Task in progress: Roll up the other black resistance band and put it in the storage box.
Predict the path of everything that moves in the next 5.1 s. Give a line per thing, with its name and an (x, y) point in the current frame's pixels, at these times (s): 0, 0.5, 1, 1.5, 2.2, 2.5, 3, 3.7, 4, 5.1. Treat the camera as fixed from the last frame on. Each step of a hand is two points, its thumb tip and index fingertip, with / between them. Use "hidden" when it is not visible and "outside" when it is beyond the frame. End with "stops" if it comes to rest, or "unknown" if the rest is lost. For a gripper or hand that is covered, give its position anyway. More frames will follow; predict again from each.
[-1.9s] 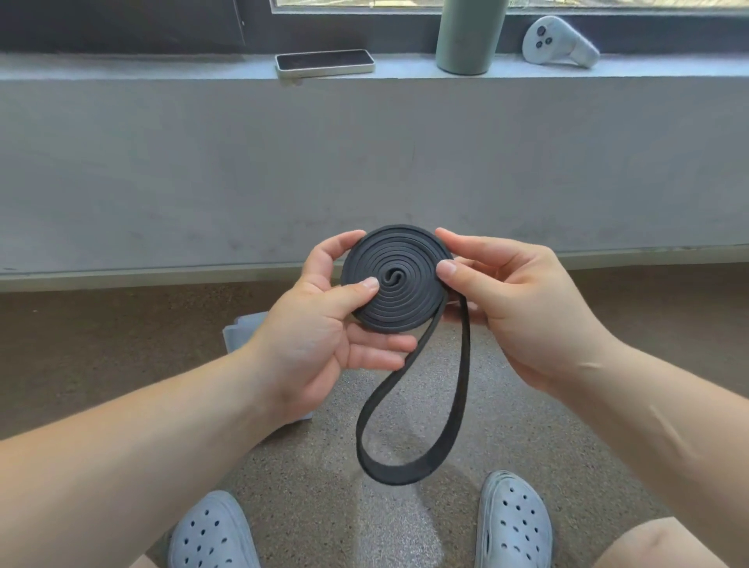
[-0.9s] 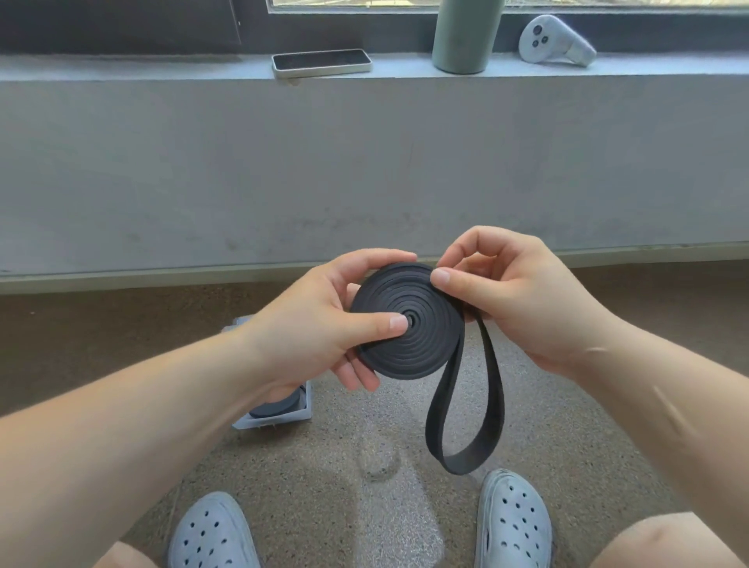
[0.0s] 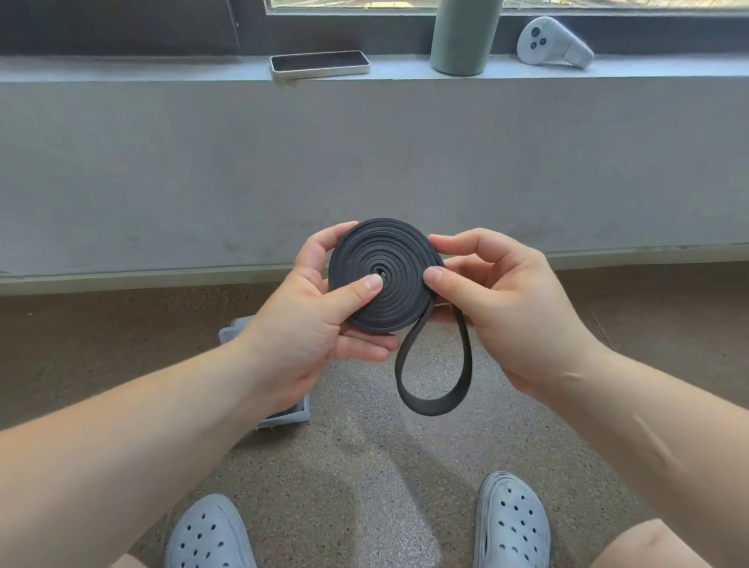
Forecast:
black resistance band: (384, 276) (387, 312) (370, 259) (390, 269) (410, 314) (396, 290) (393, 271) (376, 267) (362, 247) (273, 387)
frosted plastic storage box with white label: (284, 411) (284, 411) (284, 411) (284, 411) (284, 411) (284, 411) (284, 411) (284, 411) (284, 411) (272, 373)
left hand: (382, 283)/(371, 235) (383, 319)/(401, 249) (369, 268)/(357, 216) (388, 280)/(372, 239) (398, 325)/(408, 252) (390, 303)/(390, 234) (390, 283)/(375, 221) (373, 273)/(349, 226) (361, 255)/(338, 222) (245, 413)/(239, 394)
right hand: (431, 274)/(430, 251) (433, 284)/(419, 266) (435, 273)/(442, 257) (433, 267)/(447, 251) (444, 281)/(444, 262) (447, 273)/(452, 249) (449, 244)/(463, 251) (412, 262)/(428, 251) (394, 245)/(406, 221) (293, 385)/(302, 375)

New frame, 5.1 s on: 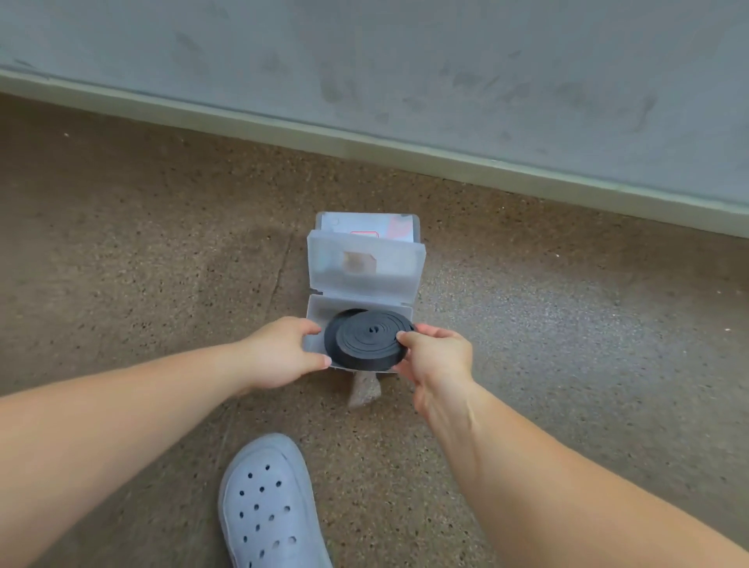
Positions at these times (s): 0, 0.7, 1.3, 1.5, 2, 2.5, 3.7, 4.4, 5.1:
black resistance band: (372, 336) (385, 336) (387, 335) (389, 333) (394, 332) (402, 360) hidden hidden hidden
frosted plastic storage box with white label: (364, 305) (371, 309) (371, 307) (371, 307) (375, 305) (389, 331) (629, 279) outside outside
left hand: (330, 360)/(320, 324) (352, 376)/(358, 340) (364, 398)/(407, 348) (367, 407)/(409, 345) (375, 393)/(404, 346) (381, 334)/(356, 335) (634, 343)/(659, 182) outside outside
right hand: (398, 338)/(413, 329) (405, 329)/(422, 330) (408, 338)/(411, 335) (405, 339)/(424, 318) (415, 261)/(441, 219) (424, 320)/(435, 338) (683, 256)/outside outside outside

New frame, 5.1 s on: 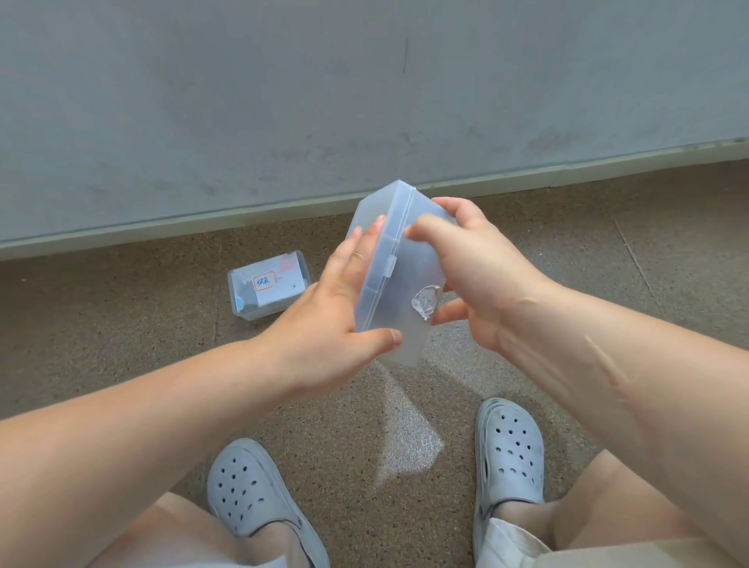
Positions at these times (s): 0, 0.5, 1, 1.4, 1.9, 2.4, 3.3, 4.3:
frosted plastic storage box with white label: (400, 269) (397, 272) (395, 259) (397, 264) (402, 247) (381, 221) (364, 273) (358, 276)
left hand: (400, 338)/(383, 213) (393, 302)/(380, 210) (385, 283)/(379, 206) (380, 277)/(373, 210) (396, 278)/(384, 206) (365, 281)/(333, 176) (350, 298)/(357, 245) (315, 331)/(300, 282)
right hand: (402, 232)/(419, 199) (373, 246)/(416, 208) (384, 249)/(420, 196) (377, 256)/(418, 201) (383, 204)/(423, 206) (391, 208)/(418, 187) (373, 290)/(364, 260) (352, 306)/(360, 265)

